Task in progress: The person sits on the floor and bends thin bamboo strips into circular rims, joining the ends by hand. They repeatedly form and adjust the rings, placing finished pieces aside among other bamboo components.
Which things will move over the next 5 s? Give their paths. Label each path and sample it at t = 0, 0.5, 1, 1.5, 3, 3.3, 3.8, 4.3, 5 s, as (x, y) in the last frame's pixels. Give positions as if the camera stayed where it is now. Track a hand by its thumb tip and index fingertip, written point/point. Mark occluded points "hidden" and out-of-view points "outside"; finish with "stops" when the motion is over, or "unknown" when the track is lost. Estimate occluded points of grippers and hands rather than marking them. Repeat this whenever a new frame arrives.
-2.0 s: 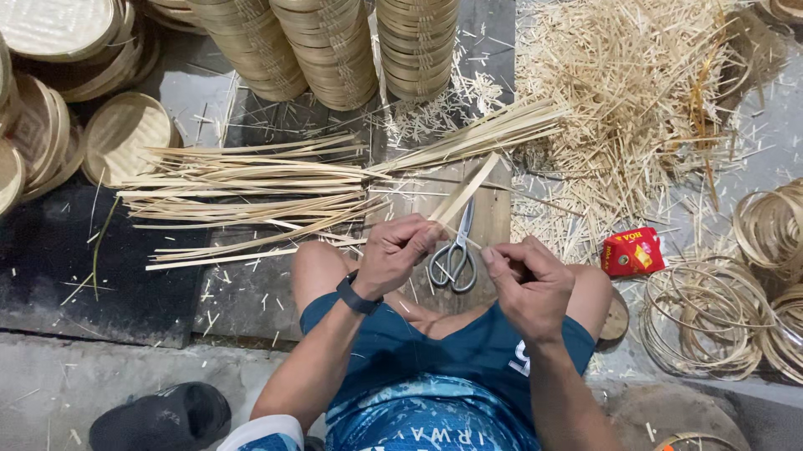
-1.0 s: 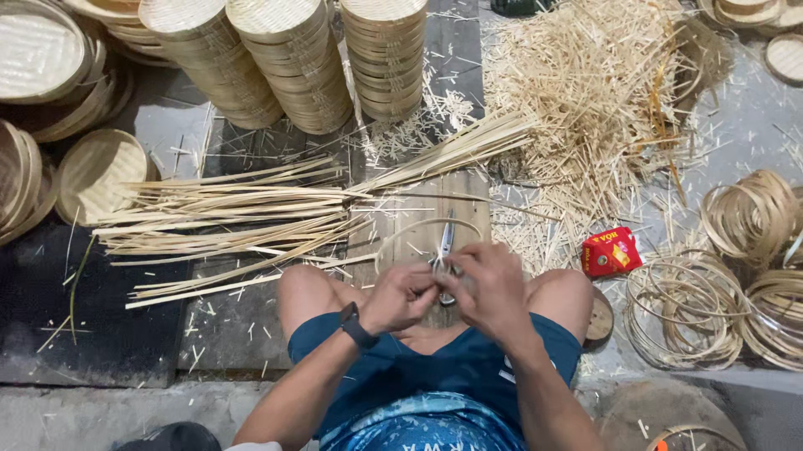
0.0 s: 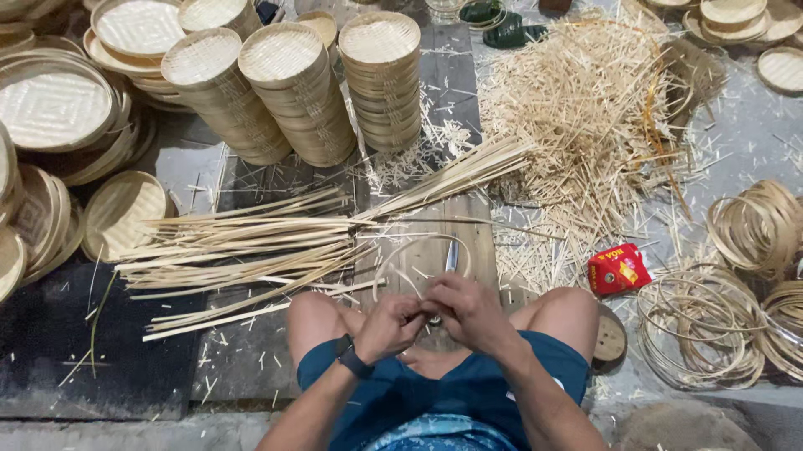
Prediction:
bamboo strip bent into a ring: (424, 268) (484, 310) (426, 269) (476, 298) (414, 350) (414, 360) (421, 369) (444, 323) (414, 359)
thin bamboo binding strip: hidden hidden (416, 295) hidden hidden hidden (387, 305) (472, 377) (438, 344)
left hand: (426, 311)/(427, 308) (450, 342)/(459, 336) (409, 291)/(412, 277) (424, 301)/(425, 293) (425, 307)/(427, 304) (425, 308)/(431, 314) (430, 318)/(420, 332) (421, 308)/(419, 301) (433, 331)/(433, 317)
right hand: (434, 312)/(430, 305) (431, 292)/(427, 302) (434, 306)/(428, 303) (429, 299)/(418, 288) (435, 307)/(437, 302) (436, 309)/(440, 303) (444, 320)/(447, 320) (471, 305)/(462, 318) (442, 372)/(451, 384)

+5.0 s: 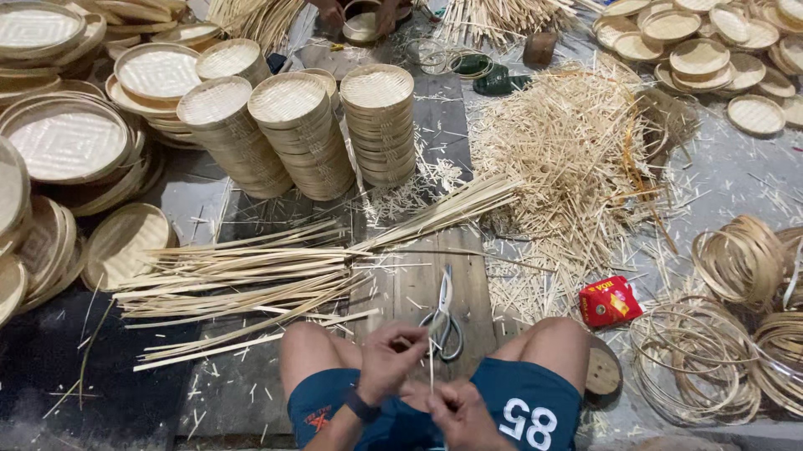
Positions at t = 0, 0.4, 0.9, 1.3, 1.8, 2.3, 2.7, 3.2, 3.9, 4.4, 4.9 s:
bamboo strip bent into a ring: (408, 382) (395, 323) (447, 413) (437, 413) (414, 358) hidden hidden hidden hidden hidden hidden
bamboo strip bent into a ring: hidden hidden hidden hidden hidden hidden (252, 342) (296, 342) (442, 313) (445, 402) (440, 374)
thin bamboo binding strip: (432, 367) (452, 349) (480, 324) (479, 324) (493, 282) (509, 235) (469, 376) hidden hidden hidden hidden
left hand: (427, 353)/(427, 339) (387, 331)/(388, 325) (407, 326)/(420, 365) (405, 327)/(408, 360) (377, 304)/(373, 327) (358, 315)/(349, 302) (347, 306)/(347, 301) (395, 316)/(397, 306) (263, 312)/(266, 312) (403, 331)/(398, 344) (416, 328)/(422, 335)
right hand: (436, 396)/(445, 408) (497, 322)/(489, 310) (418, 372)/(421, 362) (421, 358)/(424, 348) (442, 316)/(438, 321) (473, 229)/(461, 222) (453, 336)/(448, 340) (434, 307)/(431, 304) (590, 251)/(581, 234) (480, 331)/(489, 344) (461, 344)/(448, 328)

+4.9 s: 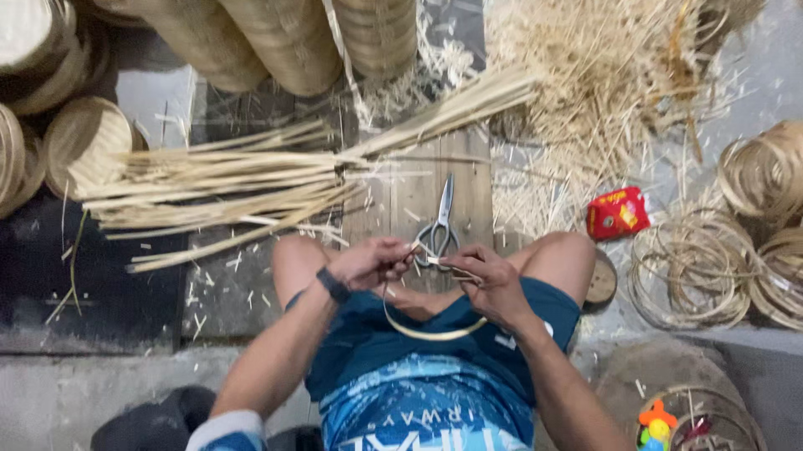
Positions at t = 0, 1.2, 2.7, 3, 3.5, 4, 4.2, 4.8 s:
bamboo strip bent into a ring: (434, 301) (441, 268) (420, 239) (471, 277) (416, 232) (483, 293) (406, 233) (485, 292)
left hand: (409, 250)/(415, 257) (432, 265)/(430, 275) (422, 266)/(424, 264) (429, 299)/(435, 302) (408, 268)/(410, 262) (442, 305)/(449, 304) (403, 270)/(413, 263) (437, 308)/(443, 305)
right hand: (459, 274)/(446, 260) (450, 266)/(460, 242) (435, 273)/(436, 265) (439, 261)/(438, 260) (426, 272)/(427, 264) (417, 253)/(411, 260) (427, 264)/(425, 255) (417, 256)/(414, 265)

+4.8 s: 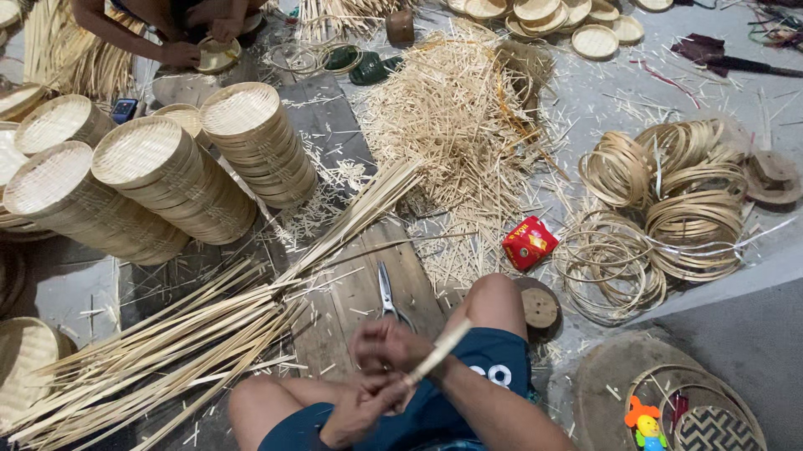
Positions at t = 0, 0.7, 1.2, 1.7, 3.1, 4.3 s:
bamboo strip bent into a ring: (433, 353) (419, 332) (408, 380) (361, 394) (411, 369) (315, 318)
left hand: (398, 385)/(405, 381) (380, 333)/(373, 323) (377, 346)/(381, 343) (368, 339)/(373, 345) (383, 357)/(384, 350) (343, 345)/(338, 335)
right hand: (360, 340)/(361, 351) (381, 331)/(372, 333) (376, 357)/(370, 345) (373, 344)/(376, 331) (409, 402)/(431, 407) (464, 299)/(459, 299)

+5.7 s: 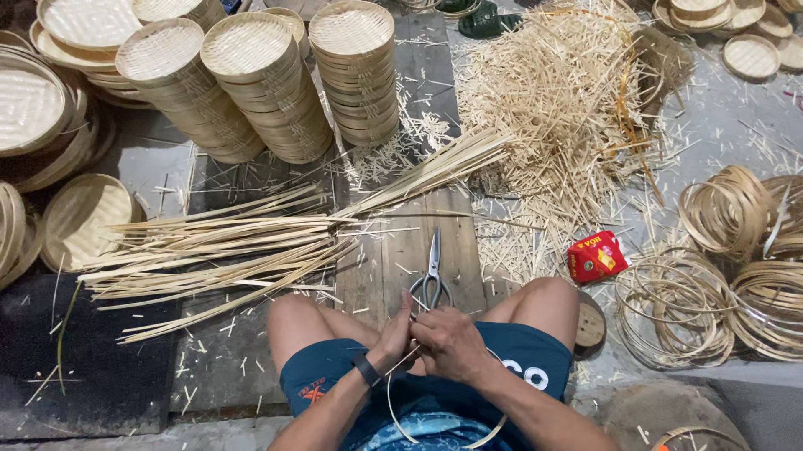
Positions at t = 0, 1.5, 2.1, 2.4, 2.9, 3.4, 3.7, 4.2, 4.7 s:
bamboo strip bent into a ring: (447, 398) (428, 316) (418, 295) (416, 298) hidden hidden hidden hidden hidden
flat pale bamboo strip: hidden hidden hidden hidden hidden (261, 309) (298, 268) (350, 327) (467, 282)
left hand: (402, 290)/(412, 333) (391, 262)/(382, 285) (365, 259)/(363, 282) (364, 265)/(365, 284) (349, 295)/(337, 281) (322, 275)/(324, 277) (350, 272)/(356, 261) (411, 290)/(410, 281) (299, 322)/(300, 320)
right hand: (422, 346)/(421, 338) (477, 268)/(472, 294) (479, 267)/(468, 289) (471, 273)/(457, 290) (493, 136)/(480, 136) (458, 281)/(451, 289) (447, 277)/(443, 272) (474, 259)/(470, 262) (621, 228)/(624, 215)

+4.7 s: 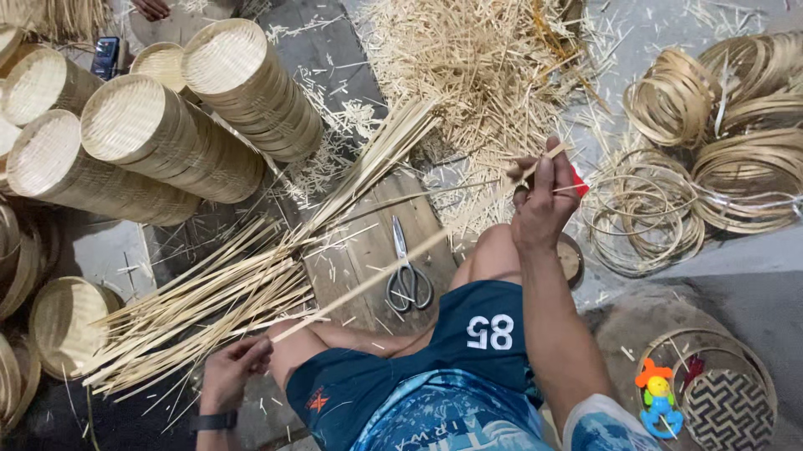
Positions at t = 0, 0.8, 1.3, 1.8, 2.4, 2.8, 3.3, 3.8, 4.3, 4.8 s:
flat pale bamboo strip: (408, 259) (389, 353) (412, 352) (400, 346) (398, 349) (397, 351) (386, 253) (409, 263) (365, 265) (436, 285)
thin bamboo binding strip: hidden (450, 349) (427, 326) (401, 345) (415, 331) (410, 341) (391, 280) (392, 279) (392, 279) hidden
left hand: (260, 343)/(261, 340) (353, 306)/(345, 320) (389, 316)/(397, 321) (399, 309)/(401, 324) (405, 323)/(405, 330) (404, 327)/(408, 337) (374, 291)/(382, 288) (382, 295)/(392, 297) (388, 297)/(390, 292) (406, 325)/(417, 329)
right hand: (543, 165)/(545, 148) (429, 299)/(407, 283) (435, 325)/(411, 312) (424, 329)/(391, 324) (421, 324)/(404, 316) (418, 326)/(397, 315) (403, 283)/(407, 283) (408, 285)/(410, 282) (403, 280)/(398, 264) (403, 272)/(397, 283)

